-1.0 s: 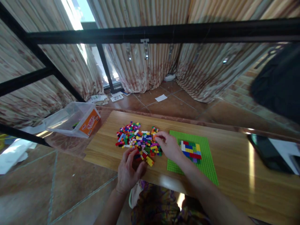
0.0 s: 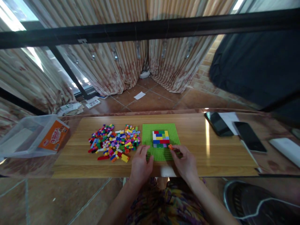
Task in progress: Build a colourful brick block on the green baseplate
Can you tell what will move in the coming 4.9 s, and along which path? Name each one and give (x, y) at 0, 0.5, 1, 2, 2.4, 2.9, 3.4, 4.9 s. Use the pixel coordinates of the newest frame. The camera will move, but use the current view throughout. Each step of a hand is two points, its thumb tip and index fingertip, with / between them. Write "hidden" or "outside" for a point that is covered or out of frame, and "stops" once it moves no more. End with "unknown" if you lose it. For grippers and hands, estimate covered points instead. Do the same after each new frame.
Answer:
left hand: (150, 156)/(151, 147) (159, 152)/(161, 144) (164, 146)/(161, 136) (163, 143)/(157, 133) (158, 143)/(154, 134) (120, 170)/(118, 161) (114, 166)/(109, 159) (114, 166)/(112, 159)
right hand: (172, 150)/(171, 148) (172, 147)/(169, 141) (173, 143)/(174, 138) (171, 143)/(170, 138) (172, 141)/(173, 137) (164, 146)/(163, 142) (132, 166)/(129, 163) (127, 155)/(126, 154)

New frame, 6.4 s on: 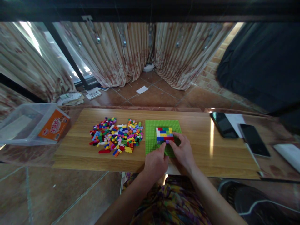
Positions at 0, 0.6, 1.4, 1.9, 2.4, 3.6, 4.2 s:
left hand: (166, 156)/(164, 143) (167, 157)/(165, 143) (123, 155)/(124, 148) (122, 147)/(125, 141) (121, 144)/(123, 141) (159, 141)/(162, 141) (161, 141)/(162, 143)

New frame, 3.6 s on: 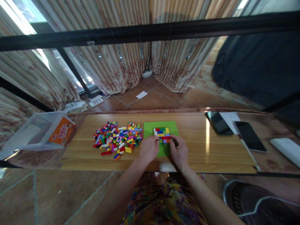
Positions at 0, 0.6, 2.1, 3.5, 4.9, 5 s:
left hand: (157, 141)/(160, 141) (158, 140)/(160, 143) (151, 143)/(154, 142) (155, 149)/(156, 145) (156, 146)/(158, 141) (154, 147)/(156, 139)
right hand: (172, 140)/(169, 137) (172, 140)/(169, 137) (164, 144)/(163, 142) (163, 145)/(161, 144) (168, 142)/(165, 140) (167, 144)/(164, 141)

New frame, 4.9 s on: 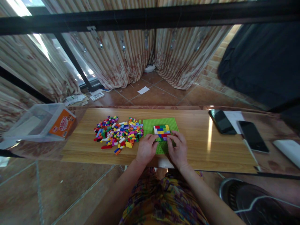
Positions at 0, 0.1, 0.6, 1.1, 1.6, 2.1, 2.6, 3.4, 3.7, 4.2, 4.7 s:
small black brick: hidden hidden hidden hidden hidden hidden hidden hidden hidden (140, 136) (161, 153)
left hand: (156, 143)/(159, 137) (155, 143)/(157, 136) (154, 147)/(152, 132) (157, 147)/(154, 133) (155, 149)/(152, 133) (158, 147)/(154, 133) (158, 144)/(157, 135) (138, 141)/(140, 137) (137, 141)/(138, 137) (139, 139)/(141, 135) (162, 157)/(164, 153)
right hand: (169, 139)/(167, 137) (168, 141)/(165, 138) (160, 146)/(157, 139) (161, 147)/(157, 140) (161, 144)/(157, 139) (179, 150)/(179, 142) (178, 148)/(179, 142) (176, 146)/(176, 141) (176, 146)/(175, 141) (176, 145)/(175, 141) (165, 158)/(163, 151)

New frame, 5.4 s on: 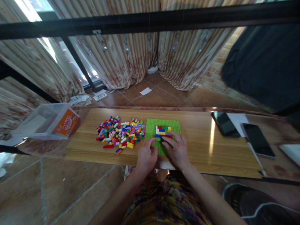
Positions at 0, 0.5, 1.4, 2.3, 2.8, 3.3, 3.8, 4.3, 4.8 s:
left hand: (155, 148)/(156, 140) (156, 146)/(161, 139) (151, 146)/(159, 138) (159, 137)/(158, 136) (161, 136)/(157, 135) (162, 136)/(159, 140) (159, 135)/(157, 140) stops
right hand: (164, 142)/(163, 139) (163, 141)/(161, 137) (163, 145)/(160, 139) (172, 148)/(168, 140) (196, 146)/(191, 142) stops

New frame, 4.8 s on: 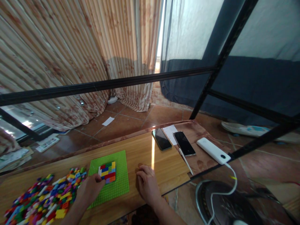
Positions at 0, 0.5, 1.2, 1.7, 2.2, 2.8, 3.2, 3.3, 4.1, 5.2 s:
left hand: (103, 181)/(101, 186) (103, 180)/(101, 186) (104, 179)/(100, 185) (104, 180)/(100, 185) (106, 181)/(102, 187) (79, 224)/(83, 219) outside outside (57, 207)/(60, 200) (54, 208)/(56, 205)
right hand: (139, 175)/(134, 176) (139, 175)/(135, 177) (140, 175)/(134, 178) (140, 175)/(134, 177) (140, 175)/(135, 176) (136, 177)/(136, 175) (100, 207)/(99, 201) (94, 216)/(92, 212) (96, 220)/(96, 217) (97, 220)/(96, 217)

